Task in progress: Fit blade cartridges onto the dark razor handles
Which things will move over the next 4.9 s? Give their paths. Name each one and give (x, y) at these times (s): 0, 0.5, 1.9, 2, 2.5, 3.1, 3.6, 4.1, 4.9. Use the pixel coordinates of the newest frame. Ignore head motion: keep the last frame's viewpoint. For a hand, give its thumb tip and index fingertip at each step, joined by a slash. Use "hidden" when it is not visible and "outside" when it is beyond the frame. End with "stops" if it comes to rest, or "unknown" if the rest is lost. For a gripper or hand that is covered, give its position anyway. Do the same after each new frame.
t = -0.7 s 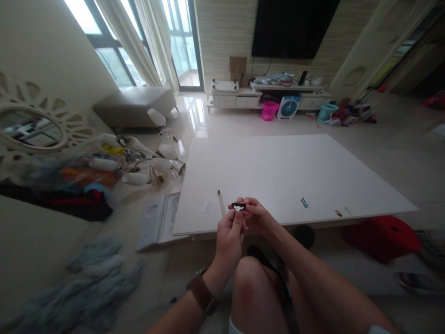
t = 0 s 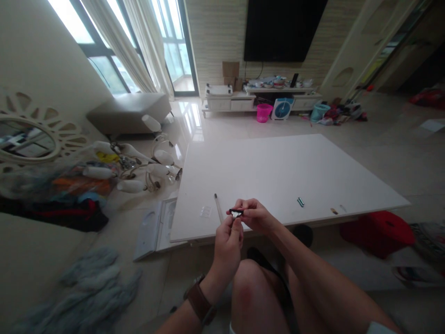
dark razor handle: (236, 220) (233, 220) (233, 236) (233, 236) (233, 234) (237, 249) (242, 245) (236, 224) (240, 235)
green and black blade cartridge: (236, 211) (233, 210) (235, 212) (235, 212) (234, 213) (234, 219) (236, 214) (233, 202) (242, 211)
left hand: (241, 215)/(240, 232) (237, 212)/(239, 224) (234, 214)/(234, 232) (235, 214)/(234, 233) (236, 215)/(233, 233) (239, 225)/(236, 235) (248, 230)/(245, 228) (240, 213)/(241, 215) (244, 217)/(245, 228)
right hand: (243, 214)/(244, 214) (239, 213)/(240, 214) (241, 215)/(235, 207) (241, 215)/(235, 207) (240, 215)/(233, 203) (240, 221)/(233, 213) (236, 219)/(235, 215) (239, 203)/(240, 205) (252, 192)/(237, 196)

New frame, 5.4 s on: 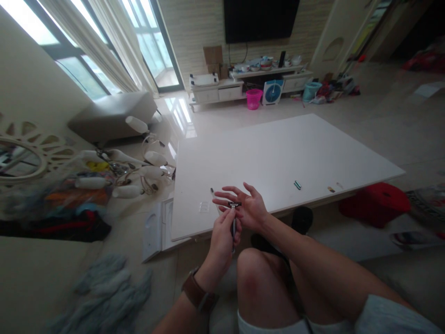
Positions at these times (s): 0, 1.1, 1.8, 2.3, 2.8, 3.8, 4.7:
green and black blade cartridge: (234, 203) (234, 203) (229, 200) (231, 202) (232, 201) (226, 200) (225, 199)
left hand: (236, 207)/(239, 217) (233, 207)/(239, 216) (230, 206)/(234, 215) (234, 206)/(238, 215) (233, 206)/(237, 215) (227, 204)/(231, 212) (226, 204)/(231, 213)
right hand: (242, 183)/(225, 190) (240, 187)/(227, 193) (237, 190)/(226, 194) (238, 190)/(226, 195) (238, 189)/(227, 196) (233, 196)/(226, 196) (230, 199)/(226, 194)

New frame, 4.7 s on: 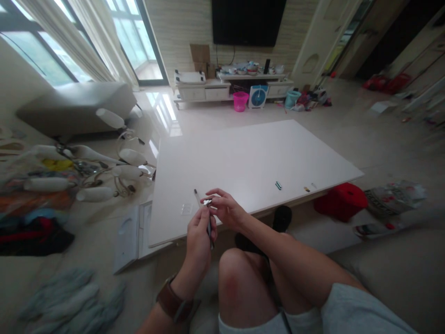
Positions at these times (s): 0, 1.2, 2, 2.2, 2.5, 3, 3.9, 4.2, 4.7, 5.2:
dark razor handle: (209, 225) (211, 222) (215, 218) (217, 217) (215, 217) (218, 217) (217, 219) (218, 219) (213, 226) (212, 232)
green and black blade cartridge: (208, 200) (204, 203) (210, 194) (214, 194) (264, 176) (281, 186) hidden hidden (280, 181) (280, 181)
left hand: (209, 206)/(214, 215) (210, 206)/(215, 217) (217, 208)/(220, 228) (217, 208)/(224, 218) (219, 209)/(225, 217) (222, 210)/(226, 217) (223, 211)/(226, 218) (221, 211)/(226, 220) (214, 210)/(222, 218) (212, 208)/(220, 211)
right hand: (213, 201)/(210, 196) (215, 204)/(213, 194) (220, 190)/(214, 190) (221, 190)/(221, 190) (264, 178)/(263, 178) (281, 192)/(278, 190) (280, 193)/(277, 188) (271, 189)/(266, 179) unknown

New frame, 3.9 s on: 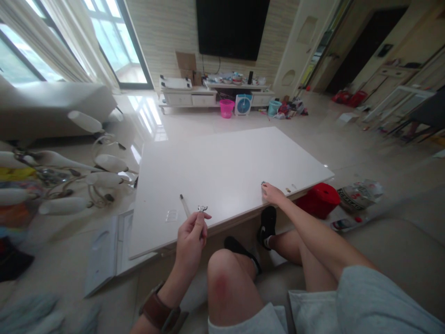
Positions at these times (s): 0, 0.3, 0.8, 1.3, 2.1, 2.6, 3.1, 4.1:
dark razor handle: (201, 221) (202, 220) (197, 228) (196, 234) (192, 238) (194, 241) (197, 240) (199, 240)
left hand: (206, 212)/(210, 219) (204, 212)/(210, 221) (197, 212)/(207, 220) (196, 209)/(204, 213) (190, 214)/(199, 218) (199, 217)/(204, 219) (202, 217)/(205, 222) (204, 217)/(204, 228)
right hand: (264, 193)/(261, 189) (255, 190)/(251, 181) unknown

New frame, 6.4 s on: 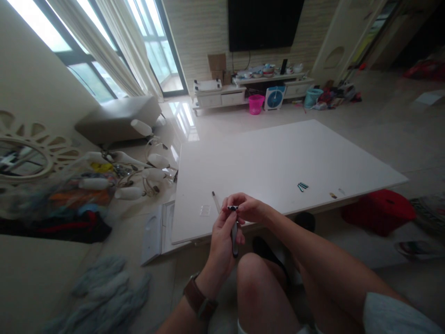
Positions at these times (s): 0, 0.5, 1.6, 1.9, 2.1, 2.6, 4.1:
dark razor handle: (234, 233) (235, 234) (236, 236) (236, 234) (236, 234) (236, 235) (233, 221)
right hand: (239, 209)/(230, 209) (239, 207)/(230, 210) (241, 209)/(231, 210) (240, 209)/(228, 209) (241, 209)/(230, 208) (241, 209)/(231, 209) (234, 200)/(226, 193)

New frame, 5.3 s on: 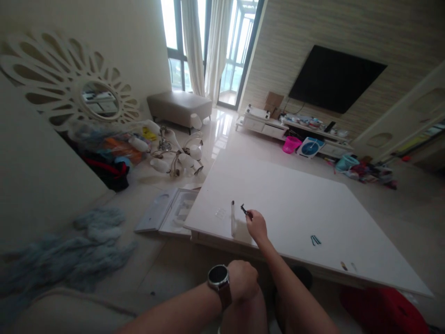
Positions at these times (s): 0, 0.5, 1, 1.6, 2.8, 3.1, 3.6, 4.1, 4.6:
dark razor handle: (247, 213) (229, 202) (230, 205) (230, 208) stops
green and black blade cartridge: (314, 241) (314, 241) (314, 241) (314, 241) (314, 241) (311, 239) (303, 236) (295, 232) (278, 236)
clear plastic cartridge tray: (221, 214) hidden hidden (245, 215) (268, 252) (267, 252) (267, 252) (268, 251) (264, 249)
left hand: (261, 282)/(249, 291) (253, 287)/(251, 291) (254, 288)/(253, 290) (259, 261)/(263, 260) (275, 257)/(268, 245) (276, 254)/(269, 245) (275, 257)/(271, 246) (274, 261)/(272, 244) (271, 258)/(267, 243)
right hand: (247, 216)/(244, 214) (231, 205)/(230, 201) (224, 207)/(226, 205) (244, 221)/(245, 211) (313, 246)/(308, 243) (310, 244)/(308, 242) (303, 240)/(300, 235) (293, 234)/(294, 234) (277, 239)/(278, 237)

